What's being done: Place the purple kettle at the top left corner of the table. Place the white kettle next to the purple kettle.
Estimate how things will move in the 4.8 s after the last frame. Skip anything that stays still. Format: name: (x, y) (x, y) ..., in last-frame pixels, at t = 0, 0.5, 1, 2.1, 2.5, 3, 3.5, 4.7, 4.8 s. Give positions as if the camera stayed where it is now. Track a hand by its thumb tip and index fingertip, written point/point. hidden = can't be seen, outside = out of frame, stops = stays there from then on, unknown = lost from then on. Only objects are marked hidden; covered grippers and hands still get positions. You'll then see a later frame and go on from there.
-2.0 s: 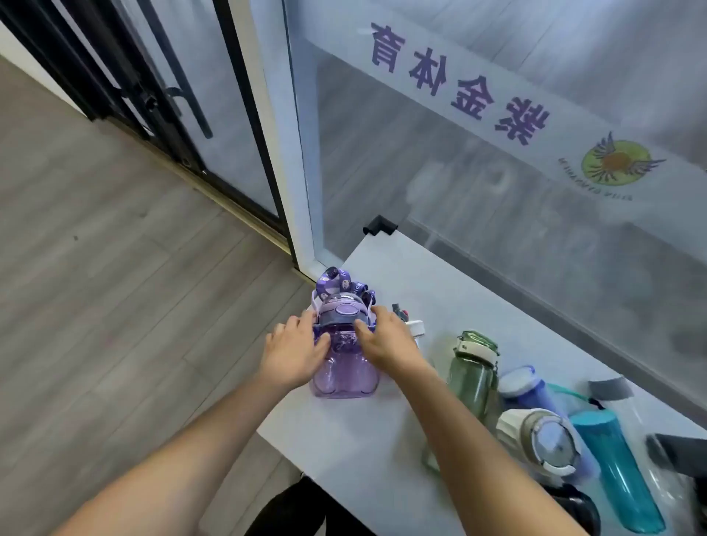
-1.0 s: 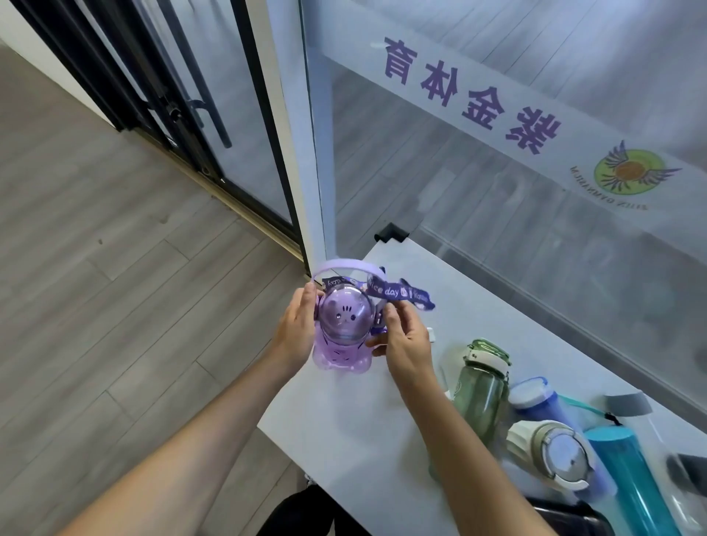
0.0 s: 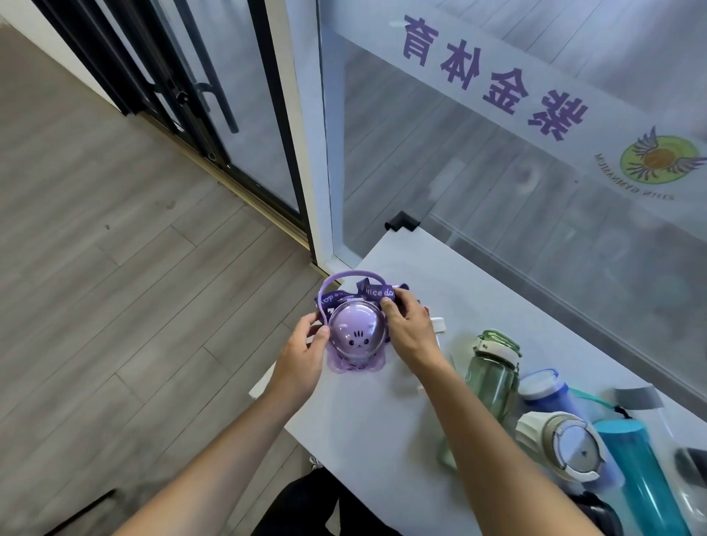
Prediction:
purple cat-face bottle with strap: (357, 332) (358, 313) (409, 260) (424, 245) stops
small clear bottle with white lid: (435, 337) (435, 337) (435, 337) (435, 337) (435, 337) (439, 325) (472, 299) (499, 290) (499, 290)
left hand: (326, 326)/(330, 314) (353, 299)/(345, 281) (409, 233)/(406, 221) (408, 248)/(400, 232) (375, 329)/(378, 313) (355, 377)/(361, 360) (372, 392)/(379, 373) (463, 424)/(452, 397) (481, 431)/(459, 396)
right hand: (386, 297)/(380, 295) (377, 280)/(383, 271) (429, 242)/(438, 228) (459, 261)/(474, 253) (412, 323)/(447, 302) (423, 335)/(463, 298) (453, 314)/(483, 282) (496, 321)/(547, 292) (507, 335)/(546, 314)

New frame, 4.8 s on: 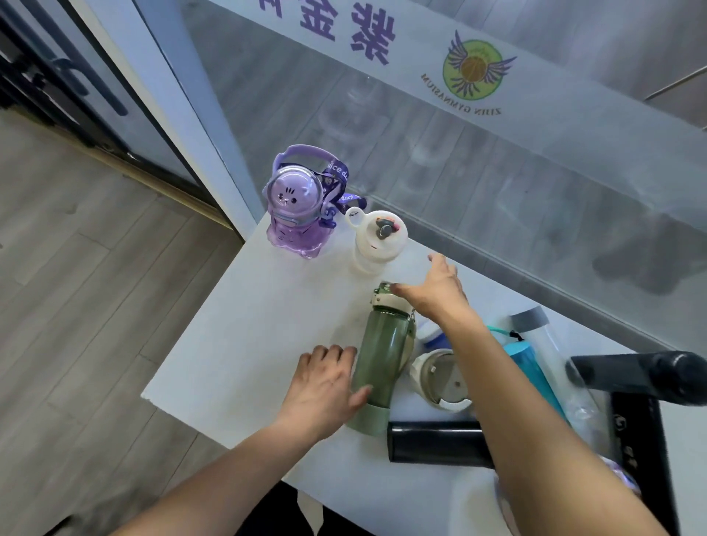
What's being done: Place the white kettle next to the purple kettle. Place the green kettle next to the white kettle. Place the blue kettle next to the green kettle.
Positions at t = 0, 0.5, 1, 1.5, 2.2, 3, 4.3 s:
green translucent bottle: (382, 357) (388, 350) (388, 340) (441, 261) (452, 262) stops
clear bottle with gray cap: (555, 365) (555, 365) (555, 365) (555, 365) (555, 365) (555, 365) (551, 344)
left hand: (369, 383)/(353, 353) (400, 384)/(366, 353) (372, 388)/(361, 326) (360, 284)/(379, 238) (366, 293)/(381, 245) (392, 317)/(404, 280) (497, 416)/(486, 380)
right hand: (390, 284)/(431, 257) (399, 290)/(423, 271) (390, 344)/(413, 300) (439, 262)/(472, 221) (444, 267)/(479, 224) (459, 292)/(511, 238) (543, 344)/(556, 319)

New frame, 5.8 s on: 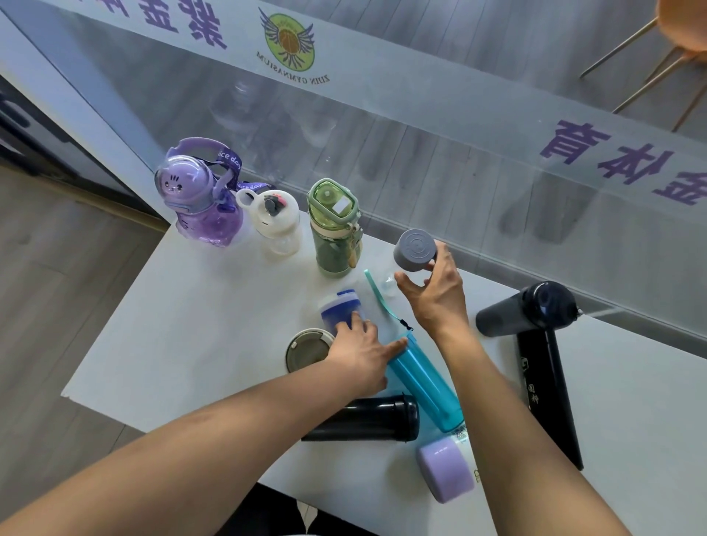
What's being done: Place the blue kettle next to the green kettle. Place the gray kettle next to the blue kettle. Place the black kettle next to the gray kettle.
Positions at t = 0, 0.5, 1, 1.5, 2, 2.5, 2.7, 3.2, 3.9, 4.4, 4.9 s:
dark gray bottle with black lid and loop: (528, 311) (528, 311) (512, 313) (514, 305) (465, 286) (457, 280) (459, 281) (466, 284) stops
tall black thermos with gold print: (549, 396) (549, 396) (549, 396) (549, 396) (549, 396) (549, 396) (549, 396) (549, 396) (555, 397) (587, 329) (550, 309)
left hand: (386, 368)/(406, 330) (392, 359)/(412, 323) (418, 308)/(435, 259) (414, 308)/(426, 250) (406, 297)/(429, 243) (411, 291)/(427, 243) (415, 290)/(428, 243) (429, 301)/(440, 257) (461, 397)/(465, 371) (465, 394)/(464, 372) (443, 394)/(440, 375)
right hand: (396, 272)/(425, 242) (401, 277)/(438, 241) (505, 311)/(541, 280) (523, 324)/(556, 286) (467, 304)/(493, 263) (452, 296)/(481, 252) (455, 295)/(484, 252) (494, 320)/(536, 258) (526, 370)/(556, 360) (549, 328)/(584, 305) (517, 316)/(554, 291)

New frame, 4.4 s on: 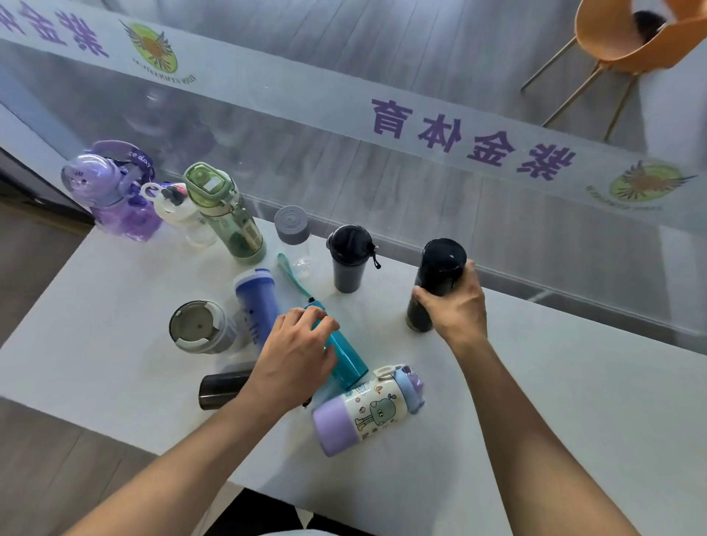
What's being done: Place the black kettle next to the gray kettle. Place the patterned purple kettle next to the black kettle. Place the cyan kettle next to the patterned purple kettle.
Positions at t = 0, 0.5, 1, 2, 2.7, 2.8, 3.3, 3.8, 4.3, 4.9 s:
tall black thermos with gold print: (435, 282) (409, 268) stops
purple cartoon-patterned bottle: (368, 409) (368, 409) (368, 409) (398, 406) (475, 312) (476, 306) (466, 290) stops
teal bottle with strap: (340, 351) (340, 351) (340, 351) (340, 351) (329, 337) (331, 344) (329, 350) (336, 353) (386, 380) (506, 371)
left hand: (330, 346)/(333, 328) (313, 348)/(314, 333) (311, 352)/(315, 336) (332, 385)/(342, 362) (363, 363)/(357, 330) (350, 346)/(338, 308) (347, 344)/(331, 305) (358, 347)/(340, 306) (402, 402)/(397, 347) (476, 372)/(490, 326)
right hand: (415, 288)/(445, 266) (391, 280)/(421, 256) (390, 297)/(429, 265) (417, 375)/(443, 386) (467, 315)/(506, 284) (466, 311)/(505, 279) (459, 293)/(496, 264) (461, 296)/(508, 264) (434, 398)/(451, 360) (506, 386)/(540, 352)

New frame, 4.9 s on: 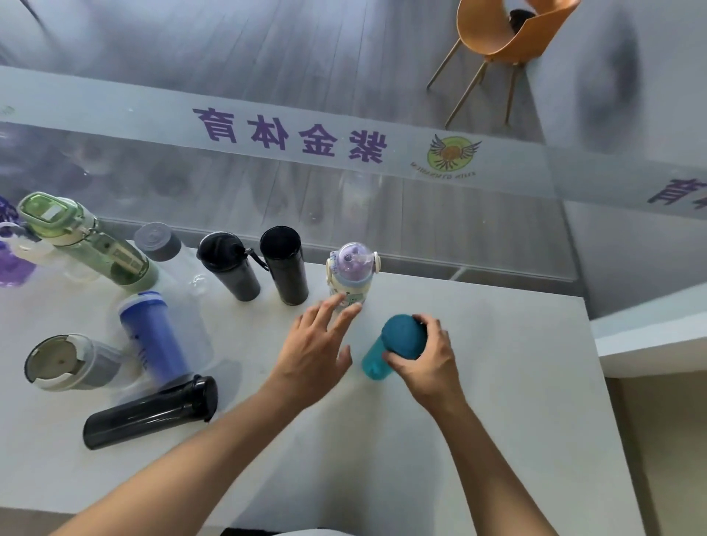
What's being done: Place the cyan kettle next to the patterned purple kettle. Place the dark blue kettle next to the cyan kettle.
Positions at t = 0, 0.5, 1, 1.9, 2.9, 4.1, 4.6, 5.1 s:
teal bottle with strap: (395, 345) (414, 289) stops
blue bottle with white lid: (155, 338) (155, 338) (155, 338) (155, 338) (155, 338) (323, 400) (427, 399) (487, 340)
black bottle with flip lid: (151, 412) (151, 412) (151, 412) (151, 412) (138, 459) (223, 405) (318, 405) (402, 393)
left hand: (347, 349)/(354, 305) (349, 312)/(357, 262) (348, 314)/(358, 262) (202, 417)/(203, 386) (121, 490)/(113, 443) (207, 449)/(191, 392) (326, 445)/(320, 383) (426, 423)/(410, 365)
right hand: (384, 357)/(411, 320) (404, 302)/(427, 265) (396, 302)/(425, 263) (283, 371)/(282, 344) (143, 344)/(170, 318) (298, 411)/(344, 370) (401, 414)/(443, 376) (469, 357)/(499, 320)

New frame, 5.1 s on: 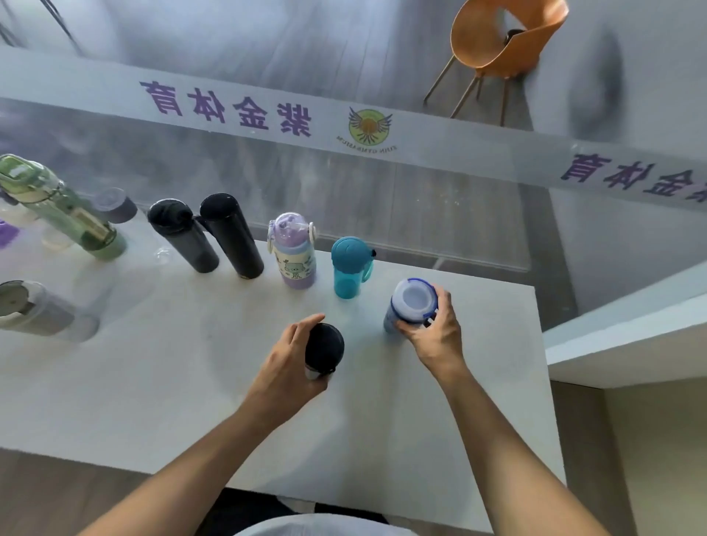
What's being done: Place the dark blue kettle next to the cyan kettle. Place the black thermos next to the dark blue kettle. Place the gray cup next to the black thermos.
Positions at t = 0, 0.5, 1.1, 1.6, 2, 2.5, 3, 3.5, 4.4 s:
blue bottle with white lid: (410, 307) (408, 272) stops
black bottle with flip lid: (321, 350) (336, 341) (348, 339) (401, 349) (449, 306) (453, 287) (455, 287) (458, 299) (458, 299)
left hand: (335, 374)/(323, 319) (350, 364)/(339, 312) (368, 360)/(353, 308) (422, 377)/(417, 313) (406, 311)/(420, 267) (401, 316)/(415, 270) (404, 312)/(413, 268) (360, 325)/(358, 301) (5, 390)/(6, 368)
right hand: (391, 321)/(423, 289) (392, 283)/(419, 251) (398, 335)/(420, 301) (394, 368)/(412, 334) (441, 317)/(464, 303) (445, 298)/(468, 284) (444, 304)/(475, 280) (396, 331)/(400, 307) (26, 338)/(33, 295)

